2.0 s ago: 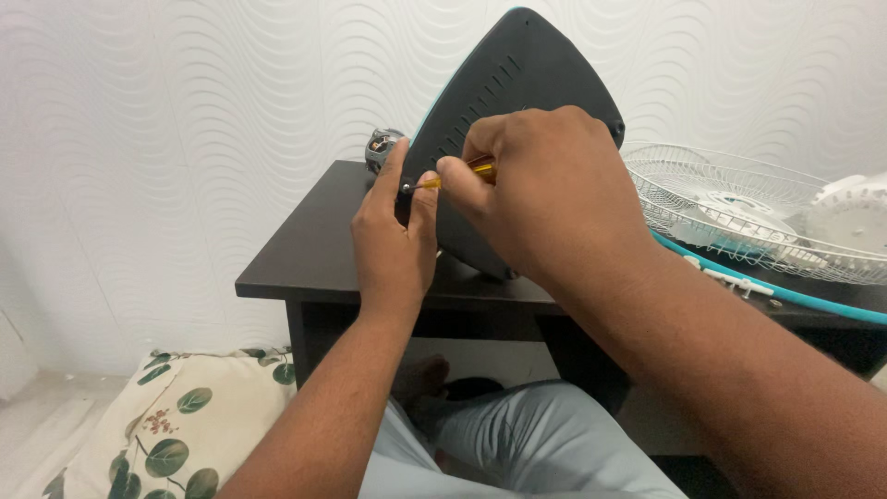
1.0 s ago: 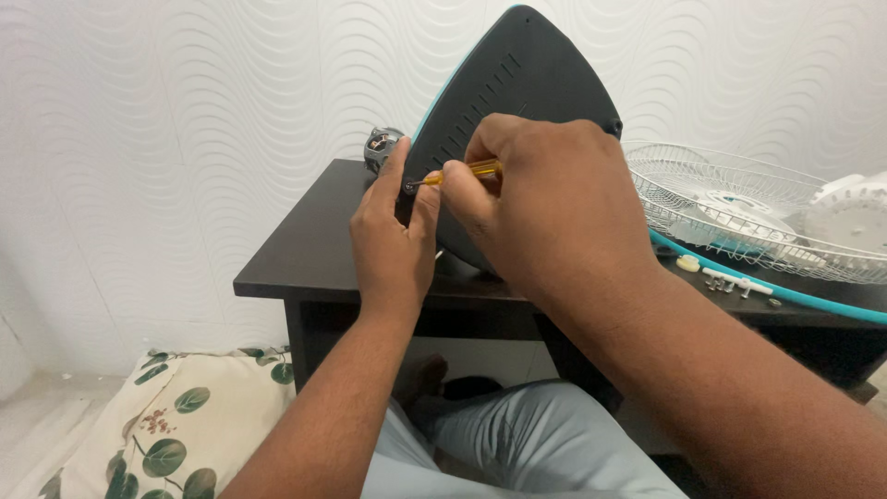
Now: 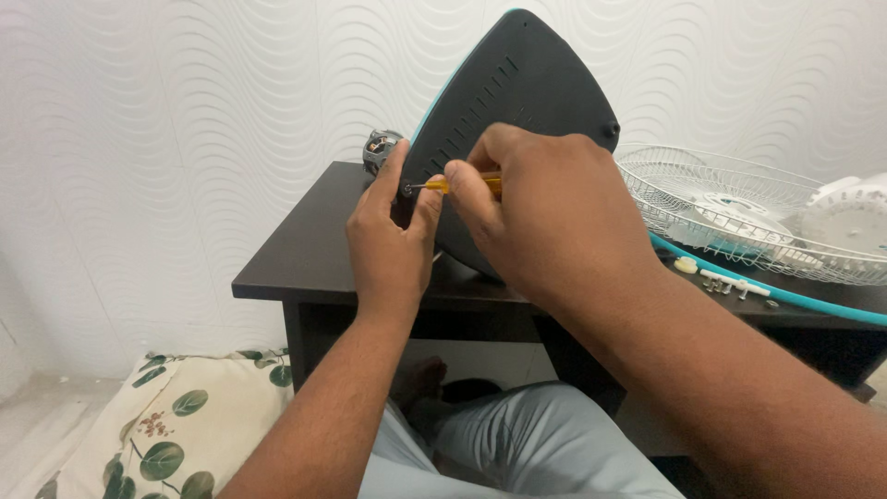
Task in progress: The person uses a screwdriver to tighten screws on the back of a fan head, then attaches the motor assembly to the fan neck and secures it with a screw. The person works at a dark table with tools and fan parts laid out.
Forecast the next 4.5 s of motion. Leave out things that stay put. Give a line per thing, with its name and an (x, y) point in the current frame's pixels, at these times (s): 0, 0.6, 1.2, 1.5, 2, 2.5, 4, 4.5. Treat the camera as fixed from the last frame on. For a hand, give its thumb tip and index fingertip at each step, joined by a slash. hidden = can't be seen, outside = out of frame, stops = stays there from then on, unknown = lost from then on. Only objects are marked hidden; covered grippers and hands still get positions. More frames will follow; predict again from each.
yellow-handled screwdriver: (471, 183) (465, 199) (458, 213) (473, 216) (459, 221) (469, 233) (471, 217) (470, 216)
left hand: (440, 188)/(404, 143) (453, 197)/(420, 180) (467, 189)/(418, 188) (465, 189)/(415, 181) (464, 192)/(419, 193) (465, 187)/(418, 186) (462, 195)/(413, 189) (445, 216)/(415, 180)
right hand: (452, 170)/(485, 176) (450, 215)/(474, 189) (478, 181)/(496, 228) (476, 231)/(488, 199) (468, 206)/(502, 260) (448, 241)/(478, 220) (465, 235)/(480, 202) (443, 228)/(471, 203)

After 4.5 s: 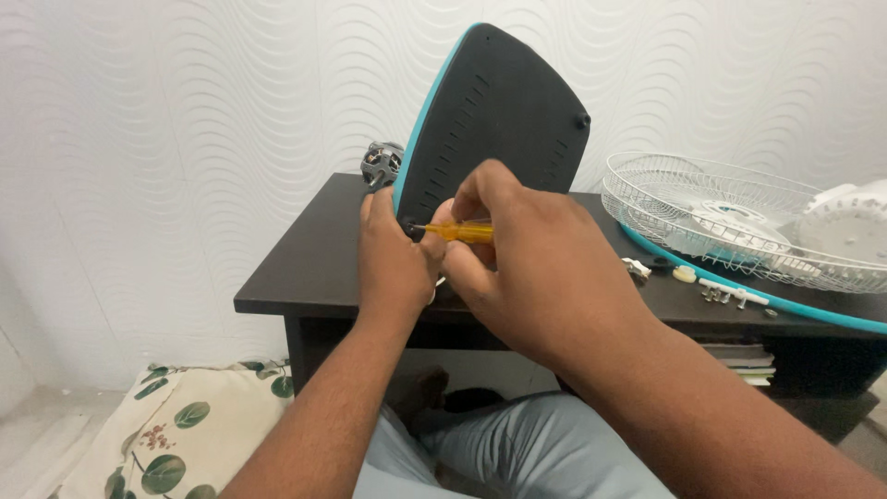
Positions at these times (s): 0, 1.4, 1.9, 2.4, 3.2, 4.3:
left hand: (442, 229)/(412, 195) (458, 205)/(403, 194) (454, 213)/(390, 194) (465, 209)/(406, 199) (464, 214)/(403, 196) (450, 231)/(397, 195)
right hand: (439, 244)/(466, 219) (457, 221)/(483, 236) (456, 228)/(472, 220) (454, 221)/(484, 230) (458, 240)/(470, 224) (457, 241)/(460, 214)

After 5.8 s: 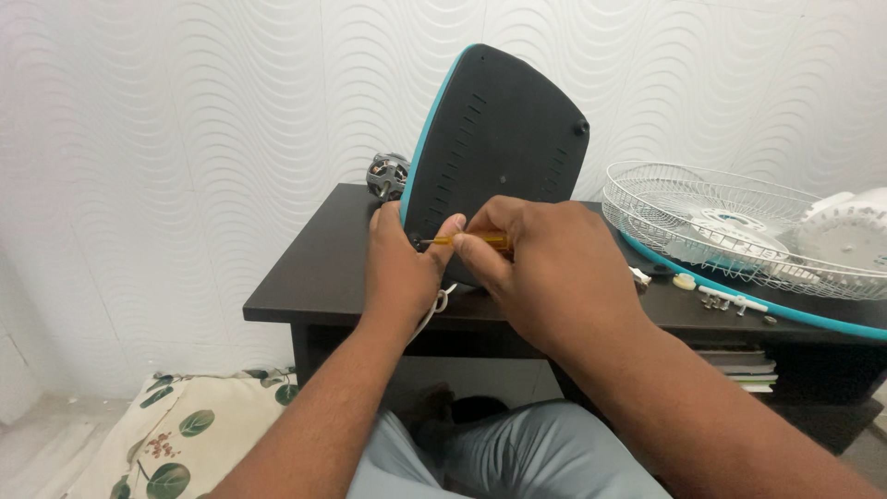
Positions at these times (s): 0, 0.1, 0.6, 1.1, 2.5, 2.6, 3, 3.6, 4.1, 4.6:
yellow-handled screwdriver: (477, 241) (477, 244) (480, 241) (478, 250) (487, 264) (487, 263) (487, 265) (487, 266) (484, 263) (458, 268)
left hand: (468, 219)/(422, 216) (464, 219)/(424, 218) (464, 220)/(427, 221) (463, 220)/(429, 224) (483, 243)/(438, 228) (484, 241)/(437, 229) (483, 245)/(432, 233) (478, 250)/(433, 230) (472, 251)/(435, 233) (456, 264)/(428, 236)
right hand: (460, 246)/(476, 234) (455, 242)/(476, 239) (453, 240)/(478, 245) (454, 254)/(471, 247) (476, 264)/(468, 248) (474, 266)/(468, 252) (470, 266)/(469, 255) (471, 266)/(471, 255) (462, 251)/(471, 252) (461, 277)/(468, 273)

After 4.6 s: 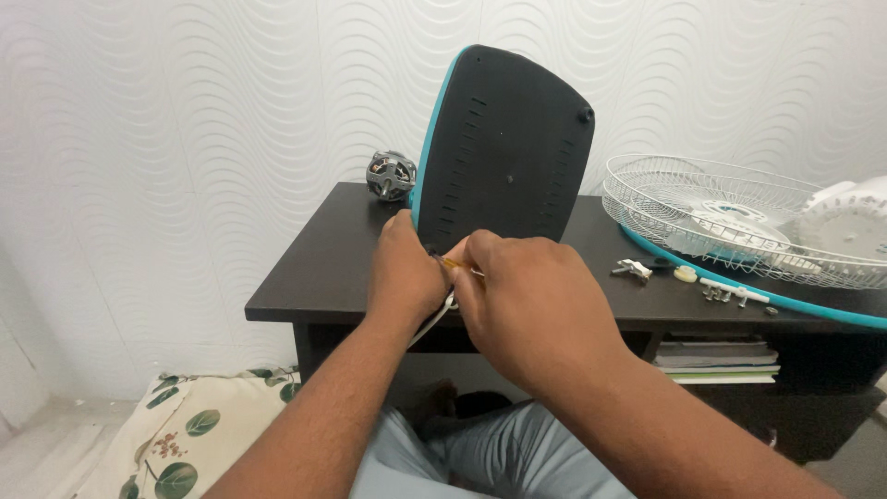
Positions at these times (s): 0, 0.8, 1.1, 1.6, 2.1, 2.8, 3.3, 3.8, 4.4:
yellow-handled screwdriver: (456, 265) (479, 268) (470, 269) (454, 260) (449, 274) (446, 267) (445, 268) (473, 258) (587, 258)
black and teal fan base with neck: (500, 168) (498, 166) (499, 168) (496, 164) (497, 166) (499, 168) (497, 167) (500, 165) (474, 169)
left hand: (455, 261)/(426, 233) (466, 255)/(432, 226) (445, 263)/(427, 237) (467, 254)/(426, 231) (493, 246)/(419, 236) (492, 247)/(424, 237) (478, 245)/(419, 239) (482, 241)/(430, 231) (444, 230)/(402, 209)
right hand: (459, 273)/(466, 269) (457, 265)/(455, 267) (449, 275)/(467, 263) (466, 263)/(461, 271) (452, 298)/(472, 306) (459, 283)/(466, 296) (456, 271)/(451, 278) (478, 260)/(468, 257) (557, 261)/(569, 256)

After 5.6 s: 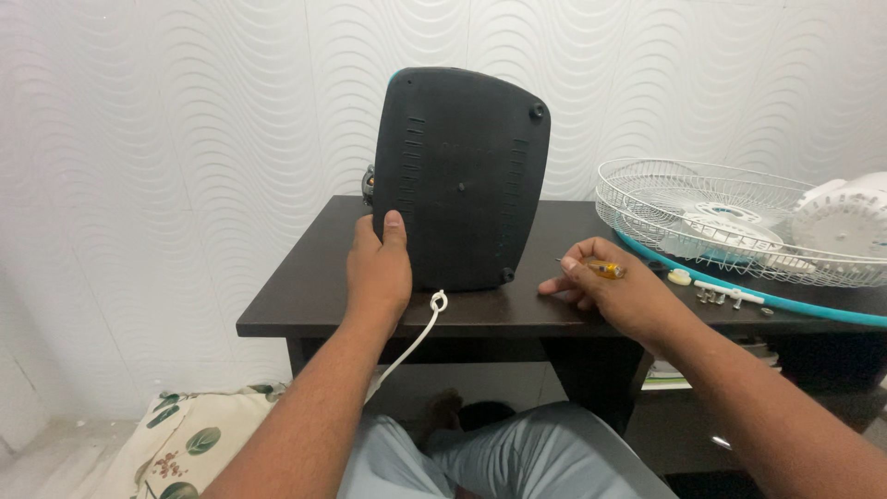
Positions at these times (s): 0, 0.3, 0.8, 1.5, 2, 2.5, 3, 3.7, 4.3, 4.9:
black and teal fan base with neck: (460, 180) (456, 180) (455, 182) (471, 180) (511, 169) (511, 170) (507, 171) (507, 172) (502, 177) (491, 186)
left hand: (392, 213)/(392, 226) (391, 219)/(393, 226) (396, 249)/(384, 220) (400, 265)/(395, 216) (420, 224)/(392, 224) (451, 270)/(428, 230) (437, 272)/(437, 235) (448, 272)/(438, 232) (419, 261)/(380, 195) (406, 241)/(392, 211)
right hand: (564, 254)/(563, 272) (572, 259)/(556, 274) (556, 270)/(558, 280) (555, 275)/(557, 267) (554, 275)/(561, 253) (554, 275)/(566, 247) (552, 280)/(562, 249) (549, 279)/(563, 244) (546, 281)/(568, 240) (541, 283)/(565, 249)

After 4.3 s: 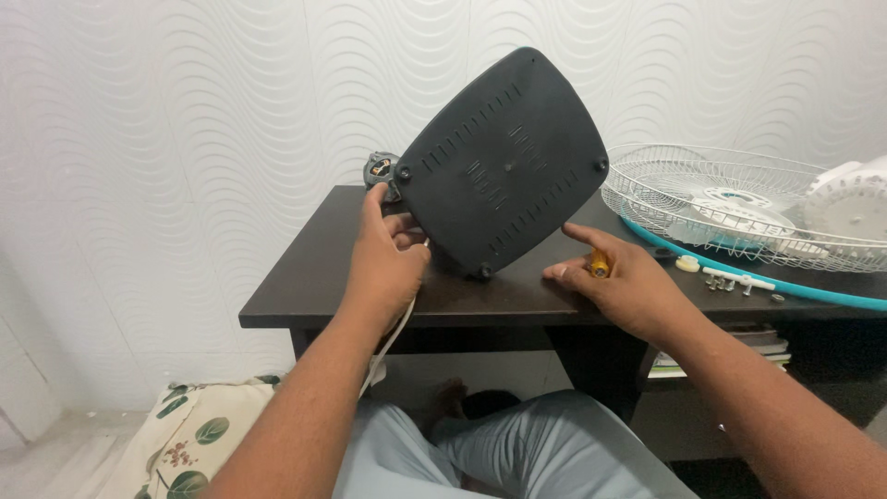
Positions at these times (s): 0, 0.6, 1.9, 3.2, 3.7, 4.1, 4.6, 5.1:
yellow-handled screwdriver: (599, 262) (598, 263) (601, 265) (596, 264) (584, 245) (559, 250) (559, 249) (543, 259)
black and teal fan base with neck: (504, 164) (493, 173) (396, 203) (367, 203) (311, 197) (268, 204) (267, 210) (343, 254)
left hand: (421, 251)/(381, 184) (408, 231)/(394, 201) (301, 177)/(317, 168) (518, 188)/(501, 152) (399, 169)/(408, 120) (347, 176)/(364, 128) (314, 161)/(294, 78) (410, 243)/(329, 187)
right hand: (551, 270)/(572, 227) (545, 272)/(570, 237) (542, 273)/(561, 259) (545, 274)/(561, 255) (546, 240)/(573, 229) (519, 266)/(552, 243) (524, 268)/(554, 247) (515, 273)/(529, 248)

